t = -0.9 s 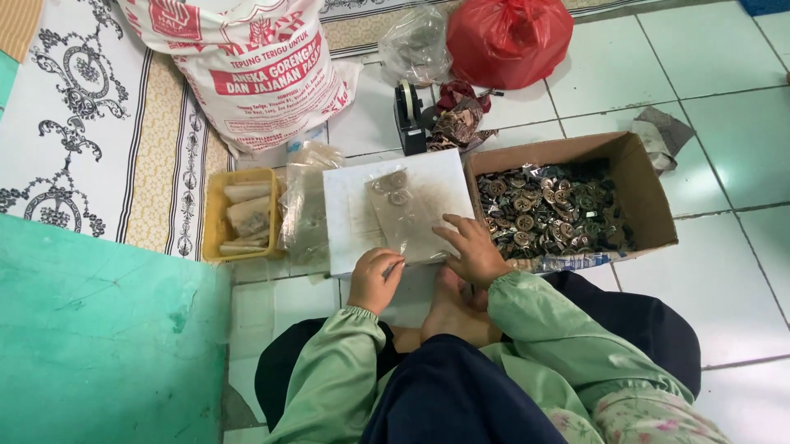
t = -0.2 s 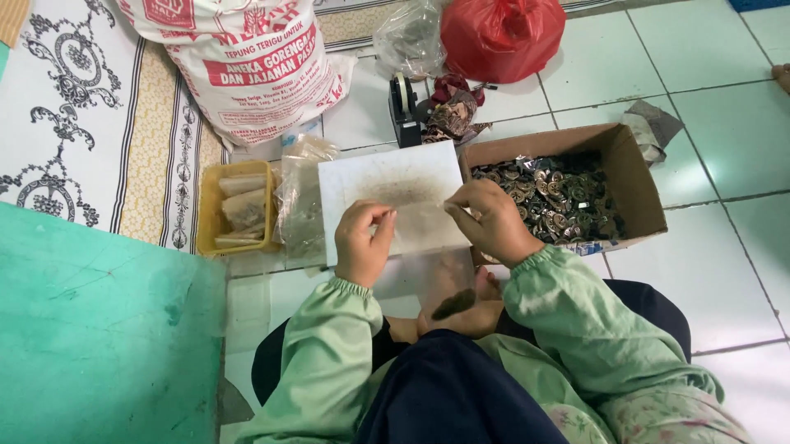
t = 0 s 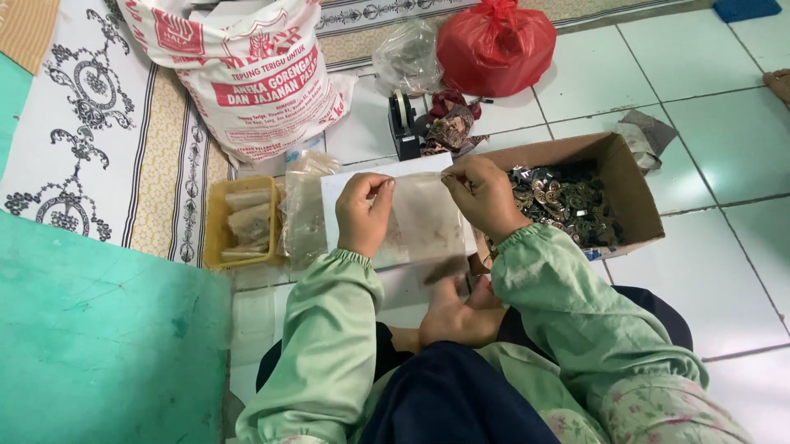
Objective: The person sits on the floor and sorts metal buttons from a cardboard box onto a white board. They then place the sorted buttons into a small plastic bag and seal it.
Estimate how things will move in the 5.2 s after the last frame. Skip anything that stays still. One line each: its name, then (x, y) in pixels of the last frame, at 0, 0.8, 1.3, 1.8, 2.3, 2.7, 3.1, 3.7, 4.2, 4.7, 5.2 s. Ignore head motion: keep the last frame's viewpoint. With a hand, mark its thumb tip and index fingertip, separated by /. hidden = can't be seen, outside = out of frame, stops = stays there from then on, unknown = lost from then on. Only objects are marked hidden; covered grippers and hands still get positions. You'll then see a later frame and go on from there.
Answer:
small clear plastic bag with metal buttons: (432, 232) (420, 228) (422, 230) (419, 227) (419, 225) (420, 225) (416, 224) (424, 233) (424, 234) (424, 229) (422, 227)
left hand: (389, 182)/(387, 182) (412, 279)/(412, 280) (411, 244)/(413, 229) (417, 240)/(415, 214) (418, 245)/(414, 214) (423, 249)/(412, 213) (414, 266)/(406, 237) (406, 282)/(414, 265) (417, 273)/(413, 273) (417, 260)/(408, 269) (414, 262)/(410, 243)
right hand: (445, 175)/(444, 173) (453, 273)/(450, 268) (444, 240)/(437, 222) (418, 235)/(417, 208) (420, 237)/(418, 207) (425, 242)/(423, 212) (424, 243)/(424, 214) (456, 262)/(447, 256) (447, 272)/(448, 257) (449, 251)/(451, 250) (443, 248)/(447, 242)

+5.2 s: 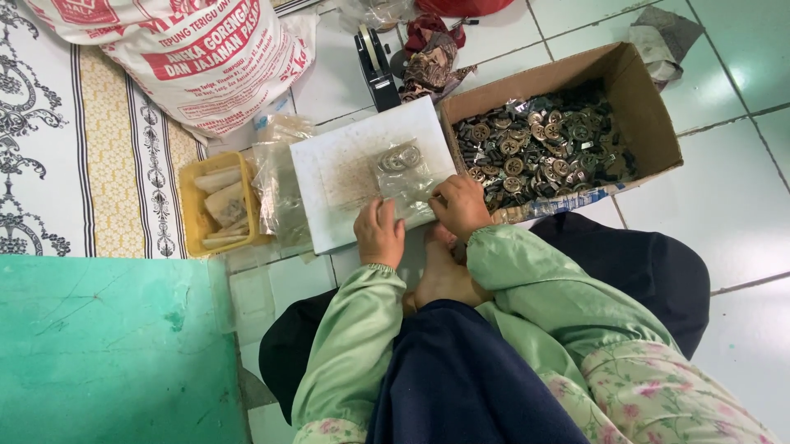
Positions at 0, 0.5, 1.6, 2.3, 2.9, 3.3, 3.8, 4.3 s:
left hand: (400, 221)/(392, 203) (411, 224)/(409, 220) (404, 221)/(403, 218) (409, 229)/(408, 220) (401, 215)/(401, 213) (417, 236)/(415, 209) (417, 246)/(413, 210) (416, 239)/(411, 206)
right hand: (431, 202)/(435, 195) (435, 221)/(434, 212) (430, 225)/(430, 207) (427, 203)/(428, 197) (430, 211)/(429, 204) (429, 200)/(428, 186) (423, 243)/(416, 202) (424, 244)/(416, 200)

